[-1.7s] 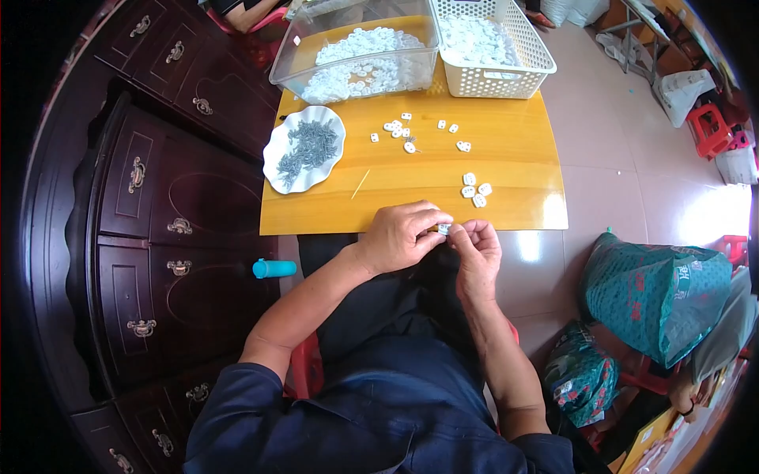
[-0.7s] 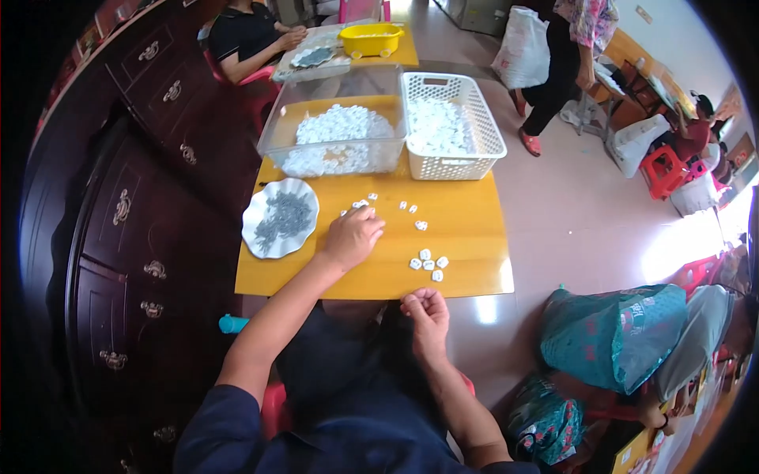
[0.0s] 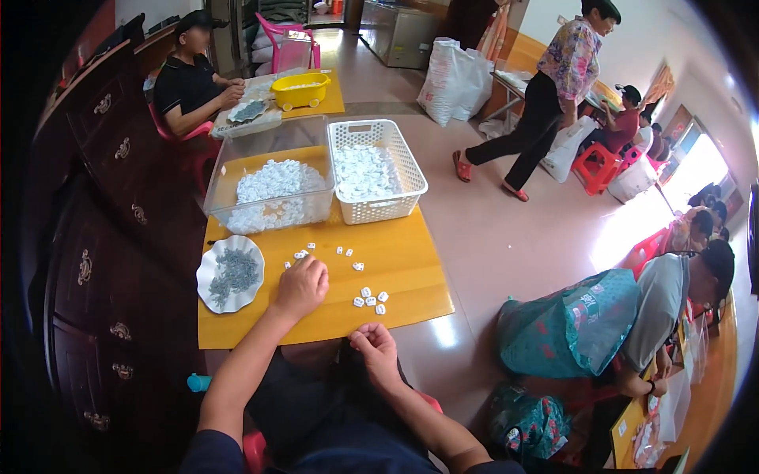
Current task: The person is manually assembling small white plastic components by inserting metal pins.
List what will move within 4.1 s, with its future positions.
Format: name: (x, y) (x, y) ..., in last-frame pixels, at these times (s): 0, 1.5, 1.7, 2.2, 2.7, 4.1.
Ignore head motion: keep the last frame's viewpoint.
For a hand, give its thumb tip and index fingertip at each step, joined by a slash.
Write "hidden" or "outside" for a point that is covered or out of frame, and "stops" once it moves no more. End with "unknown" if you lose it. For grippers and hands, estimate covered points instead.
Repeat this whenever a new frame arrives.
small white plastic insert: (287, 264) hidden hidden hidden (351, 345) (344, 351)
left hand: (325, 276)/(321, 275) (304, 321)/(305, 318) (303, 320)/(305, 318) (302, 320)/(304, 316) (338, 339)/(343, 334) (338, 346)/(346, 334)
right hand: (356, 334)/(360, 331) (291, 261)/(296, 261) (297, 269)/(297, 267) (330, 315)/(330, 314) (358, 345)/(352, 341) (349, 351)/(356, 345)

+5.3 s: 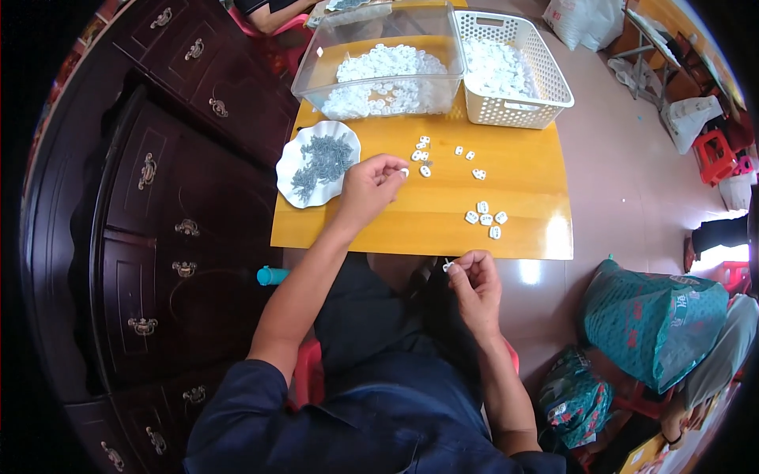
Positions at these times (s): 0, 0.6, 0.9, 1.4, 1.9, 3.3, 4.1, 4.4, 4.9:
white two-hole plastic shell: (404, 172) (433, 245) (436, 253) (439, 258) (441, 261) (450, 262) (450, 267) (452, 265) (461, 264)
left hand: (401, 175)/(404, 168) (428, 252)/(438, 237) (431, 262)/(443, 247) (433, 267)/(448, 252) (435, 269)/(448, 255) (452, 278)/(460, 248) (451, 273)/(456, 257) (453, 270)/(458, 256) (461, 268)/(466, 253)
right hand: (452, 267)/(461, 264) (453, 268)/(461, 264) (449, 270)/(458, 265) (449, 270)/(455, 267) (449, 270)/(457, 266) (459, 262)/(451, 261) (461, 262)/(450, 265) (462, 262)/(451, 264) (470, 260)/(459, 266)

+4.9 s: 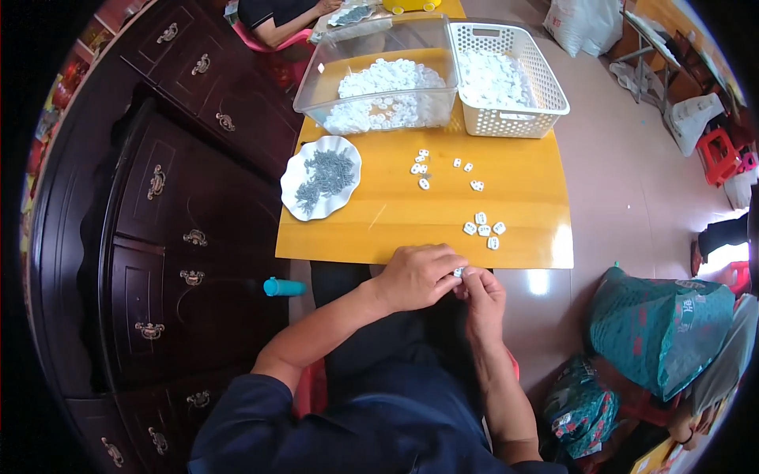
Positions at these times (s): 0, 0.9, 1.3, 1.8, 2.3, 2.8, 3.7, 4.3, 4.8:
white two-hole plastic shell: (458, 273) (482, 214) stops
left hand: (459, 276)/(464, 262) (455, 198)/(455, 189) (424, 153)/(423, 153) (428, 157)/(427, 157) (427, 155)/(423, 154) (425, 153)/(422, 152) (428, 161)/(434, 155) (423, 151)/(422, 148) (409, 160)/(411, 158)

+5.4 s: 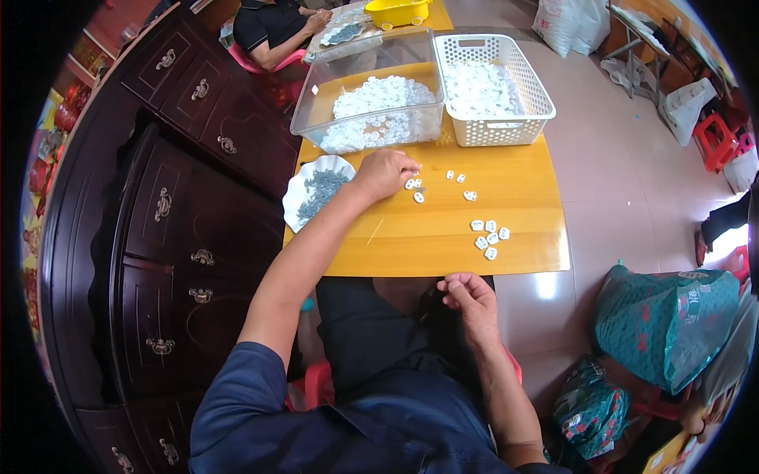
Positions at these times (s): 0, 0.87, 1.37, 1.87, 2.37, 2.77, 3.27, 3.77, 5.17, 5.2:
small white plastic insert: (415, 172) (411, 170) (431, 250) (457, 277) stops
left hand: (413, 172)/(416, 171) (407, 169)/(407, 170) (422, 248)/(425, 248) (449, 278)/(451, 275) (446, 271)/(451, 268) (445, 271)/(451, 263) (443, 271)/(448, 263) (446, 273)/(449, 263) (415, 208)/(416, 198) (414, 211)/(416, 202)

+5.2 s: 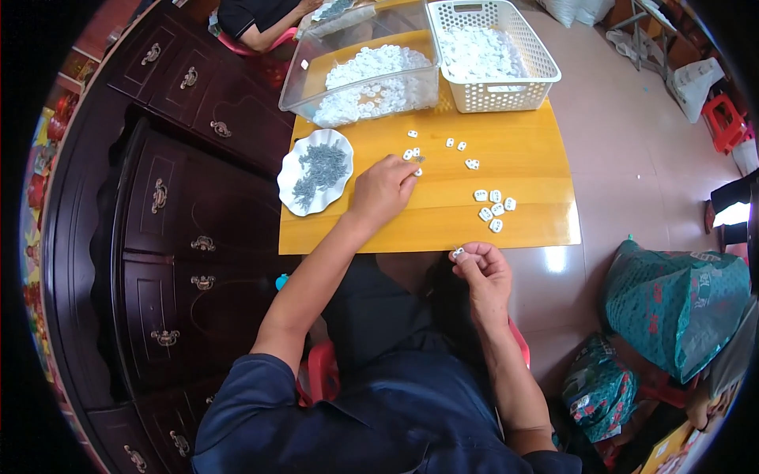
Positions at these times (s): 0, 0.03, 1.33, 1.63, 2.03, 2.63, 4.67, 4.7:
white two-hole plastic shell: (417, 172) (417, 175) (440, 241) (444, 243) (447, 245) (452, 250) (456, 255) (457, 255)
left hand: (414, 179)/(415, 168) (414, 182)/(415, 173) (439, 242)/(449, 234) (440, 242)/(449, 234) (442, 244)/(450, 235) (447, 246)/(455, 241) (452, 258)/(456, 246) (453, 258)/(457, 246)

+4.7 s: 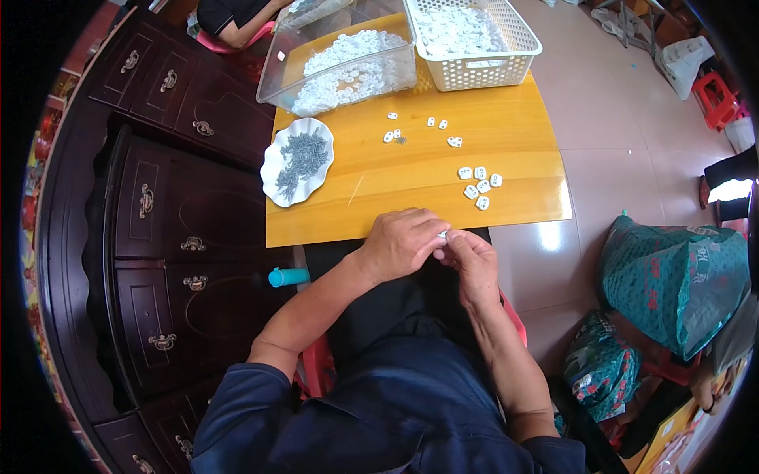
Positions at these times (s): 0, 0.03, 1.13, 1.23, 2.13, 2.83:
white two-hole plastic shell: (444, 236) (444, 236) (476, 179) stops
left hand: (439, 239)/(443, 227) (440, 239)/(443, 227) (447, 181)/(449, 171) (424, 170)/(426, 161) (397, 152)/(395, 151) (405, 153)/(401, 150)
right hand: (452, 232)/(439, 237) (453, 232)/(440, 236) (463, 228)/(456, 231) (460, 228)/(453, 233) stops

